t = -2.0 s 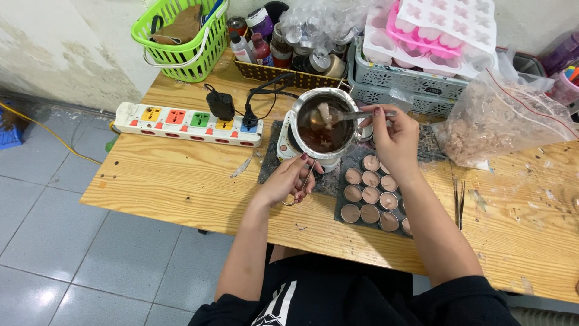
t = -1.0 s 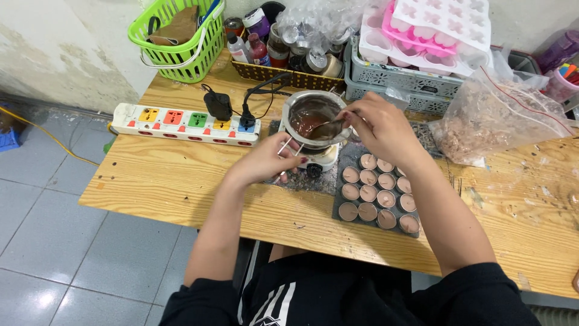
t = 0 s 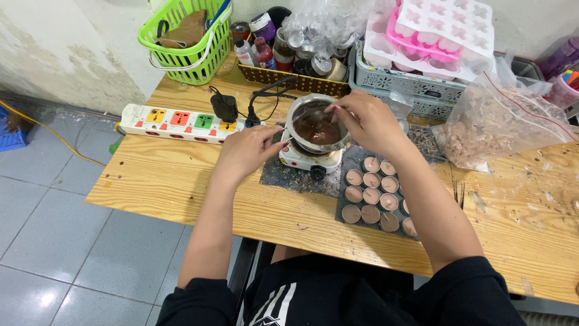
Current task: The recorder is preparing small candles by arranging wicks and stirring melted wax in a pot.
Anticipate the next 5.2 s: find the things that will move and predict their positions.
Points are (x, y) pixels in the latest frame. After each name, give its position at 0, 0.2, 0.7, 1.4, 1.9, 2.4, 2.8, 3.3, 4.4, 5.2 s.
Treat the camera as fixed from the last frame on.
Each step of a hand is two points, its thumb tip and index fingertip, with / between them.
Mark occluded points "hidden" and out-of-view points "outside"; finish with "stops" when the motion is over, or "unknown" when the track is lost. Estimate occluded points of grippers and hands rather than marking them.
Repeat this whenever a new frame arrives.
metal spoon: (326, 113) (343, 119) (322, 112) (339, 125) (334, 113) (338, 122) (344, 121) (338, 111) (354, 134) (348, 121)
left hand: (285, 145)/(280, 132) (283, 143)/(276, 124) (276, 143)/(265, 130) (272, 139)/(263, 123) (280, 144)/(259, 120) (284, 150)/(270, 137) (294, 154)/(279, 152) (296, 158)/(283, 155) (320, 178)/(320, 169) (319, 174)/(323, 156)
right hand: (337, 110)/(333, 111) (348, 102)/(350, 109) (335, 111)/(328, 109) (352, 112)/(349, 115) (349, 109)/(346, 110) (349, 111)/(343, 117) (357, 106)/(353, 114) (350, 112)/(346, 112) (364, 126)/(356, 131) (362, 123)/(358, 122)

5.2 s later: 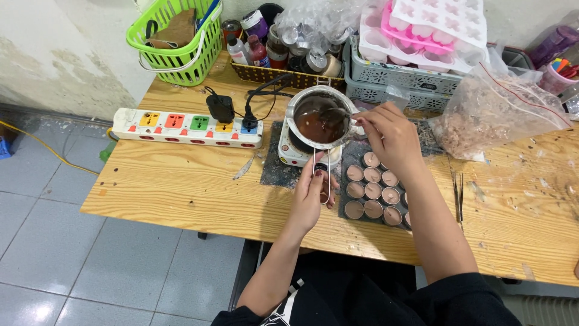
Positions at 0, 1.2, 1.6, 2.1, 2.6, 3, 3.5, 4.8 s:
metal spoon: (348, 118) (318, 101) (350, 113) (346, 117) (316, 106) (329, 95) (341, 107) (308, 101)
left hand: (320, 172)/(323, 154) (314, 143)/(333, 157) (314, 143)/(328, 158) (323, 149)/(341, 161) (321, 149)/(339, 161) (317, 146)/(334, 159) (286, 146)/(293, 142) (262, 104)/(278, 103)
right hand: (363, 119)/(358, 118) (337, 104)/(323, 101) (379, 116)/(356, 111) (349, 84)/(359, 89) (313, 88)/(312, 88) (329, 68)/(336, 71) (341, 76)/(352, 84) (316, 94)/(309, 94)

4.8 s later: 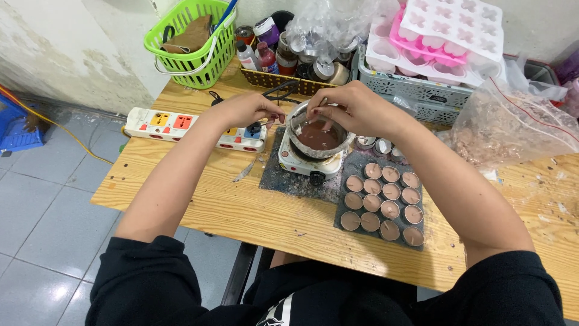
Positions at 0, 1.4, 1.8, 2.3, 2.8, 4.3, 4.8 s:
small metal melting pot with wire handle: (319, 130) (322, 133) (325, 137) (324, 139) (327, 140) stops
metal spoon: (310, 118) (334, 116) (334, 126) (347, 136) (358, 151) (349, 136) (353, 134)
left hand: (269, 116)/(284, 115) (272, 134)/(283, 131) (298, 168)/(289, 151) (303, 181)/(294, 160) (309, 189)/(298, 166) (314, 188)/(302, 167) (315, 189)/(303, 167)
right hand: (318, 111)/(311, 111) (340, 107)/(338, 106) (342, 115)/(337, 117) (356, 117)/(353, 120) (374, 138)/(365, 144) (386, 128)/(371, 131) (387, 133)/(378, 133)

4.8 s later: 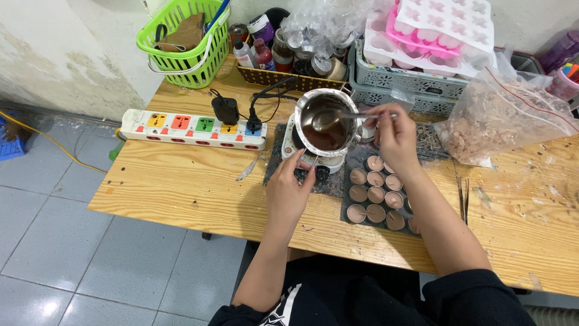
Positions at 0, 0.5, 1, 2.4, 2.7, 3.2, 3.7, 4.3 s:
metal spoon: (348, 116) (332, 111) (325, 108) (342, 120) (344, 118) (348, 118) (341, 108) (357, 115)
left hand: (314, 171)/(301, 150) (314, 171)/(304, 148) (308, 148)/(323, 162) (327, 155)/(347, 166) (328, 157)/(349, 167) (330, 157)/(350, 168) (335, 156)/(355, 166) (337, 156)/(357, 163)
right hand: (381, 113)/(372, 114) (344, 109)/(337, 108) (355, 111)/(329, 109) (357, 128)/(350, 119) (363, 128)/(351, 117) (365, 131)/(358, 121) (362, 122)/(350, 112) (379, 125)/(372, 117)

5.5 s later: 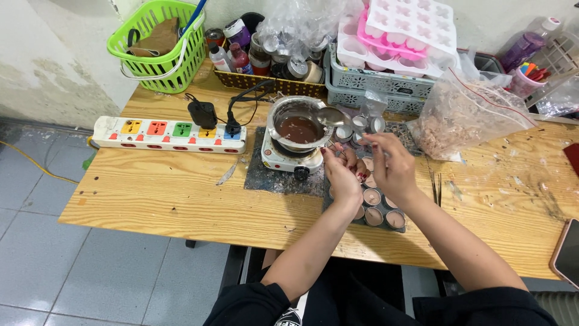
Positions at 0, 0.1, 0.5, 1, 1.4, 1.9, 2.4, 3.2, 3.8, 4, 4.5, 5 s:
metal spoon: (348, 127) (339, 131) (339, 109) (332, 115) (336, 125) (330, 116) (333, 132) (332, 128) (319, 120) (305, 118) (314, 120) (298, 119)
left hand: (322, 148)/(341, 150) (325, 149)/(345, 151) (324, 149)/(343, 153) (328, 151)/(346, 156) (330, 151)/(347, 158) (329, 157)/(344, 163) (307, 159)/(329, 168) (298, 164)/(320, 178) (274, 155)/(277, 147) (259, 147)/(266, 139) (237, 149)/(226, 141) (209, 131)/(222, 132)
right hand: (374, 143)/(367, 135) (366, 148)/(358, 139) (361, 125)/(354, 115) (351, 124)/(341, 115) (355, 133)/(347, 125) (352, 104)/(344, 106) (344, 126)/(334, 127) (344, 131)/(340, 127) (326, 113)/(326, 111) (315, 120)/(310, 117) (322, 108)/(323, 112) (308, 120)/(302, 117)

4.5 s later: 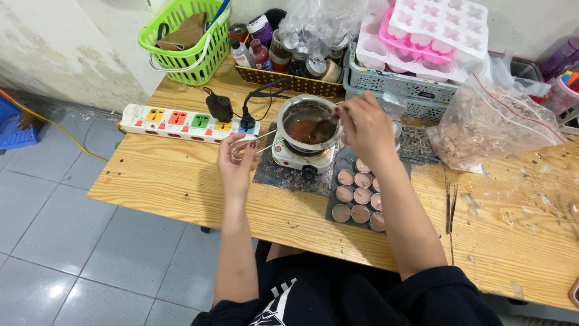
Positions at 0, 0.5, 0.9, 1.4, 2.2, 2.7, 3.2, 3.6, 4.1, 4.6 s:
metal spoon: (331, 120) (314, 119) (317, 123) (325, 111) (327, 123) (319, 113) (332, 125) (335, 120) (317, 119) (336, 121)
left hand: (253, 144)/(244, 136) (228, 125)/(240, 127) (241, 125)/(234, 123) (241, 126)/(238, 125) (243, 124)/(240, 124) stops
right hand: (341, 109)/(341, 113) (325, 121)/(319, 117) (331, 119)/(324, 119) (335, 111)/(333, 111) (338, 113)/(336, 118) (335, 118)/(331, 115) (341, 112)/(339, 118) (344, 106)/(345, 109) (330, 118)/(325, 117) (345, 108)/(345, 112)

